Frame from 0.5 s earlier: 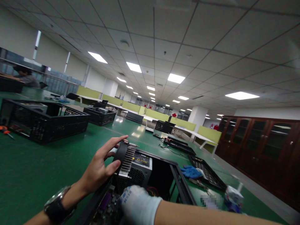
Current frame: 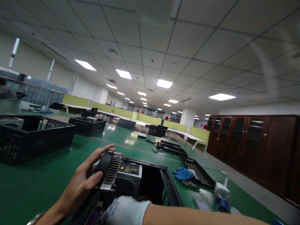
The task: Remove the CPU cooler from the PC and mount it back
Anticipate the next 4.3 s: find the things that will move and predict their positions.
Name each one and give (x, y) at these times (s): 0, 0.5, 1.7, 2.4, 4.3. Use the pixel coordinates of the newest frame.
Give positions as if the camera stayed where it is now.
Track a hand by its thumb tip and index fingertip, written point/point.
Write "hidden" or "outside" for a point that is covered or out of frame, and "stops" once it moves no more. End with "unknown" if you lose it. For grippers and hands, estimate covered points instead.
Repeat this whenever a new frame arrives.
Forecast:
CPU cooler with black fan and finned heatsink: (109, 169) (125, 196) (122, 224) outside (141, 181)
small square CPU chip: hidden (174, 182) (185, 224) outside outside
left hand: (105, 166)/(111, 147) (126, 200)/(138, 163) outside/(144, 208) outside (140, 212)/(161, 213)
right hand: (107, 223)/(104, 224) (177, 182)/(174, 183) (191, 224)/(188, 223) outside/(186, 220) outside

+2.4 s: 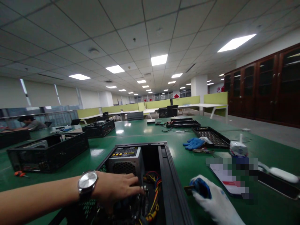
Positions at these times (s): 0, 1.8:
open black PC case: (136, 186) (138, 173)
CPU cooler with black fan and finned heatsink: (123, 202) (136, 160)
small square CPU chip: (188, 189) (190, 200)
left hand: (113, 216)/(146, 194) (141, 184)/(158, 181)
right hand: (194, 188)/(194, 182) (196, 210)/(186, 202)

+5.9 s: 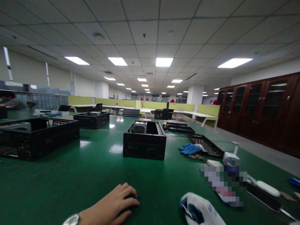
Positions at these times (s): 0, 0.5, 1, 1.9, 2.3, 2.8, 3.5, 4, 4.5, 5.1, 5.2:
open black PC case: (145, 139) (145, 139) (144, 139) (145, 163) (146, 189) stops
CPU cooler with black fan and finned heatsink: hidden hidden hidden (126, 193) (127, 203) (122, 183) (83, 160) (84, 179) (84, 182) (124, 199) (128, 201)
small square CPU chip: hidden hidden (187, 198) (195, 185) (196, 184) (204, 165) (124, 183) hidden hidden (214, 158) (215, 170)
left hand: (128, 214)/(143, 207) (138, 155)/(143, 150) (147, 139)/(146, 134) unknown

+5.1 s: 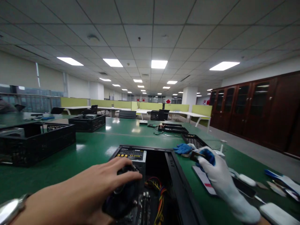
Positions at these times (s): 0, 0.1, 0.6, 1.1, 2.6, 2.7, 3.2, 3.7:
open black PC case: (143, 189) (143, 189) (143, 189) (143, 189) (137, 178) (141, 172) (145, 144) (144, 144)
CPU cooler with black fan and finned heatsink: (123, 194) (126, 196) (129, 204) (128, 205) (155, 165) (155, 165) hidden hidden
small square CPU chip: (199, 156) (201, 166) (193, 190) (191, 196) (197, 186) (193, 188) (183, 195) (170, 190)
left hand: (107, 217)/(141, 176) (106, 222)/(144, 181) (114, 210)/(138, 190) (115, 211)/(138, 193) (137, 199)/(145, 184) (144, 193)/(157, 190) (150, 157)/(161, 154) (134, 190)/(148, 185)
right hand: (199, 154)/(197, 157) (203, 165)/(200, 166) (196, 193)/(190, 188) (191, 197)/(187, 194) (198, 187)/(200, 186) (196, 189)/(196, 188) (185, 202)/(182, 183) (172, 192)/(166, 183)

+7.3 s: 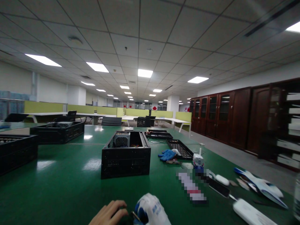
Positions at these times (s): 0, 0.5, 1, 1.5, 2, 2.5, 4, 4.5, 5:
open black PC case: (127, 154) (127, 154) (127, 153) (122, 169) (121, 184) (118, 206) stops
CPU cooler with black fan and finned heatsink: hidden hidden hidden (121, 160) (121, 160) (97, 222) hidden hidden outside
small square CPU chip: (136, 217) (144, 206) (152, 196) (167, 181) (167, 181) hidden hidden hidden hidden
right hand: (135, 218)/(137, 211) (133, 212)/(133, 202) (152, 201)/(153, 194) (164, 180)/(166, 182) (164, 179)/(165, 180) (161, 185)/(161, 185) outside outside (120, 190)/(112, 186)

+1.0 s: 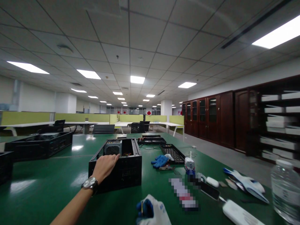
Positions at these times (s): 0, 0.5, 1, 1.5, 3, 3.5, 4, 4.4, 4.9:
open black PC case: (117, 163) (111, 181) (108, 198) (104, 224) stops
CPU cooler with black fan and finned heatsink: hidden (109, 171) (109, 171) outside hidden hidden outside outside outside
small square CPU chip: (142, 208) (158, 189) (158, 189) hidden hidden hidden hidden (176, 180) (163, 208)
left hand: (119, 161)/(115, 159) (106, 178)/(104, 182) unknown
right hand: (143, 214)/(143, 205) (155, 189)/(157, 190) (155, 188)/(156, 188) (151, 194)/(152, 194) outside outside (102, 207)/(95, 202) (175, 182)/(174, 176) (170, 212)/(161, 205)

